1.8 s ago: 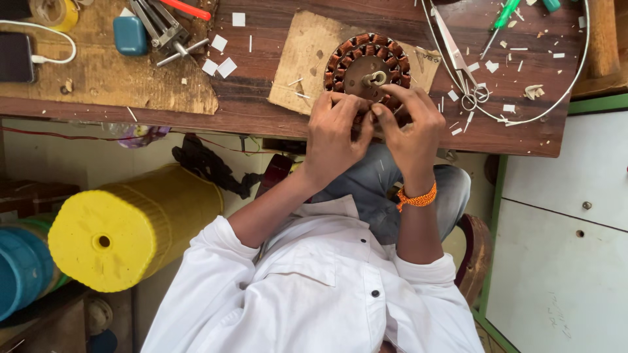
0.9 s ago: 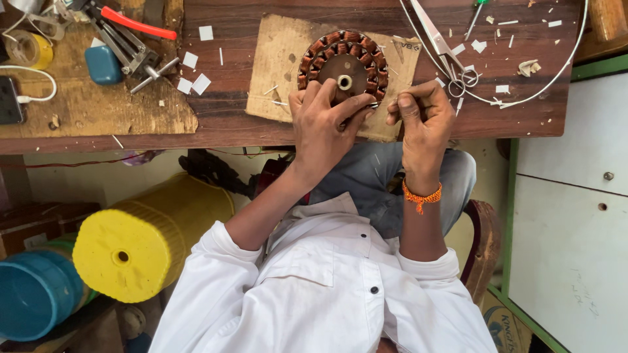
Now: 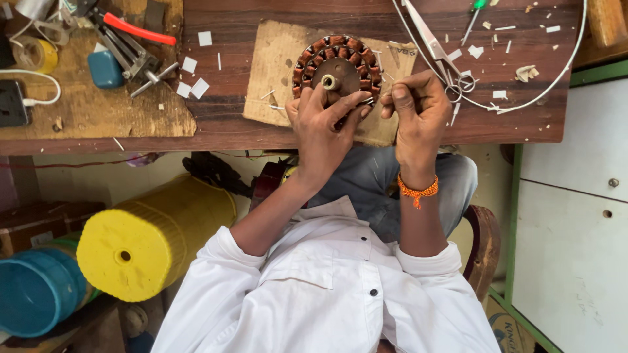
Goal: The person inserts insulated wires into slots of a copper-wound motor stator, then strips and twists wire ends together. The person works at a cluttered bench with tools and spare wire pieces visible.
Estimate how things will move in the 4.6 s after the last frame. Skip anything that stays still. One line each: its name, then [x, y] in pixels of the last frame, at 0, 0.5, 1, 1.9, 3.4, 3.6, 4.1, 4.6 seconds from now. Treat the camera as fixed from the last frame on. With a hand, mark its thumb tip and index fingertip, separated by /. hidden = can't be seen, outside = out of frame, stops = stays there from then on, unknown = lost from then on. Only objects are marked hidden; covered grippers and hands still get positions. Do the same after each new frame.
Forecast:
left hand: [365, 109]/[367, 93] [363, 88]/[361, 75] [362, 91]/[365, 76] [369, 90]/[379, 72] [368, 93]/[376, 70] [357, 100]/[367, 78] [361, 96]/[367, 77] [361, 95]/[366, 81]
right hand: [396, 84]/[398, 87] [397, 75]/[417, 58] [408, 85]/[398, 79] [394, 81]/[386, 94] [384, 78]/[387, 66] [391, 82]/[385, 104] [387, 89]/[381, 81] [396, 74]/[386, 94]

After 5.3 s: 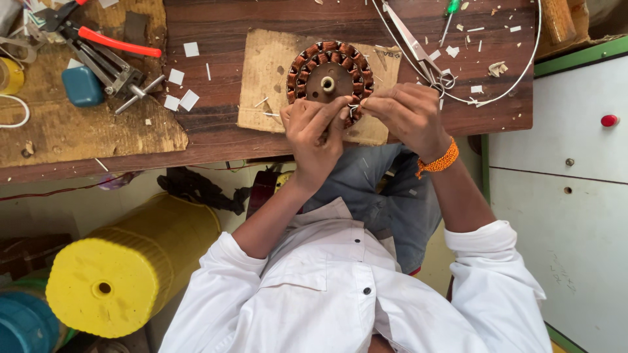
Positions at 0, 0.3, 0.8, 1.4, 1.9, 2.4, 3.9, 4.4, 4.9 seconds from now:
left hand: [345, 111]/[347, 100] [346, 115]/[338, 106] [353, 116]/[358, 104] stops
right hand: [362, 112]/[367, 104] [368, 102]/[373, 102] [383, 101]/[381, 89] [380, 103]/[370, 123] [372, 116]/[372, 110] [386, 107]/[384, 101] [444, 69]/[439, 83] [437, 73]/[431, 81] [458, 92]/[444, 108]

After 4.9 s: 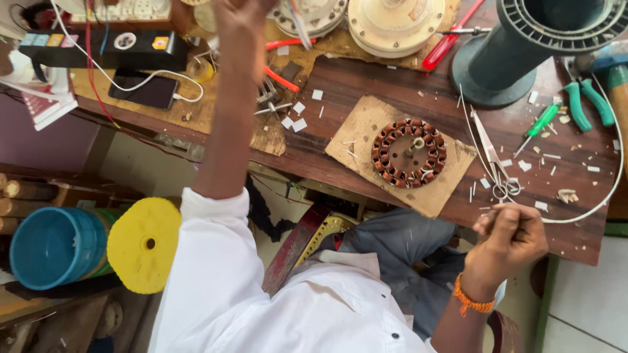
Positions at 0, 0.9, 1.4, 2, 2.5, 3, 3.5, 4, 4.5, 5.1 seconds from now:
red wire with white sleeve: [297, 22] [384, 212] [355, 227] [349, 227] [376, 235] [387, 192] stops
yellow wire with white sleeve: [302, 31] [340, 170] [353, 279] [353, 279] hidden hidden hidden hidden hidden hidden
left hand: outside [317, 139]/[312, 132] [350, 222]/[356, 219] [338, 215]/[354, 210] [403, 223]/[412, 213] [419, 189]/[429, 181] [421, 189]/[430, 182] [419, 191]/[433, 183] [423, 193]/[431, 186] [427, 195]/[433, 189]
right hand: [514, 205]/[498, 215] [415, 215]/[410, 213] [352, 224]/[352, 220] [348, 228]/[347, 229] [434, 183]/[434, 175] [442, 198]/[447, 196] [440, 188]/[448, 191] [441, 193]/[449, 196] [439, 177]/[450, 180] [443, 182]/[450, 181]

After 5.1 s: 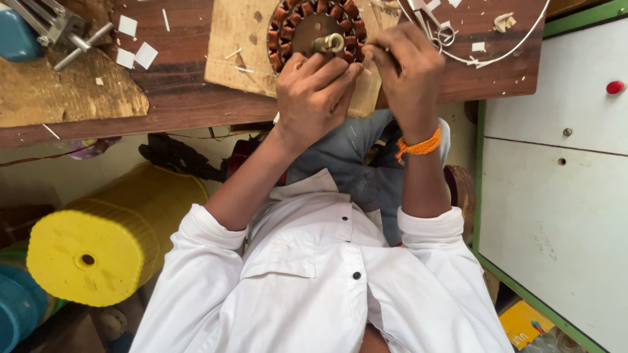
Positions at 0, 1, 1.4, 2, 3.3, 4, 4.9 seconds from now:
left hand: [355, 75]/[359, 65] [358, 75]/[358, 70] [354, 77]/[359, 68] [356, 74]/[357, 67] [351, 67]/[350, 60] stops
right hand: [369, 49]/[376, 43] [368, 78]/[373, 71] [368, 72]/[375, 68] [363, 82]/[369, 76] [382, 55]/[368, 43] [369, 72]/[362, 58] [360, 65]/[356, 63]

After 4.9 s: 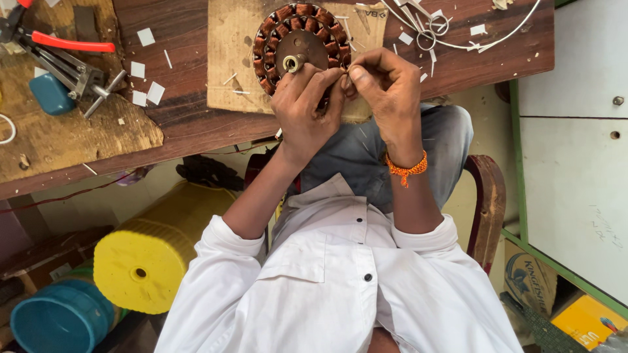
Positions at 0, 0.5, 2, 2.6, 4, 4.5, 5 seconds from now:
right hand: [354, 69]/[351, 67] [361, 66]/[355, 64] [354, 80]/[364, 56] [368, 64]/[364, 77] [367, 76]/[363, 81] [362, 70]/[370, 74] [370, 70]/[362, 64]

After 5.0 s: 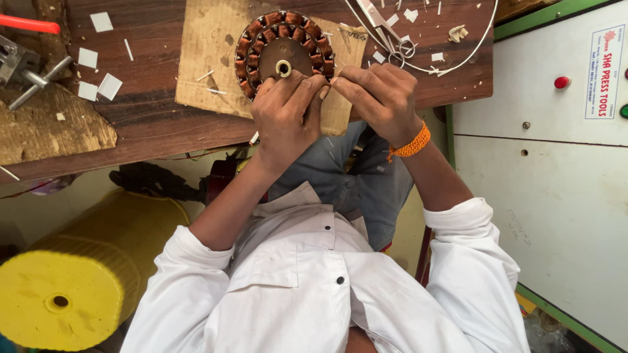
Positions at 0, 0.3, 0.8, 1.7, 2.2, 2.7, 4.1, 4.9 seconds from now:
yellow wire with white sleeve: hidden hidden hidden [256, 167] [285, 160] [301, 156] [325, 156] [315, 156]
left hand: [320, 87]/[322, 80] [323, 91]/[324, 82] [295, 112]/[295, 103] [257, 177]/[244, 150] [267, 161]/[267, 154] [264, 142]/[256, 121] [339, 171]/[357, 161] [318, 174]/[341, 157]
right hand: [342, 84]/[336, 77] [336, 86]/[342, 84] [366, 103]/[349, 132] [277, 170]/[269, 159] [312, 169]/[317, 162] [345, 165]/[347, 162] [465, 165]/[472, 158] [422, 155]/[417, 161]

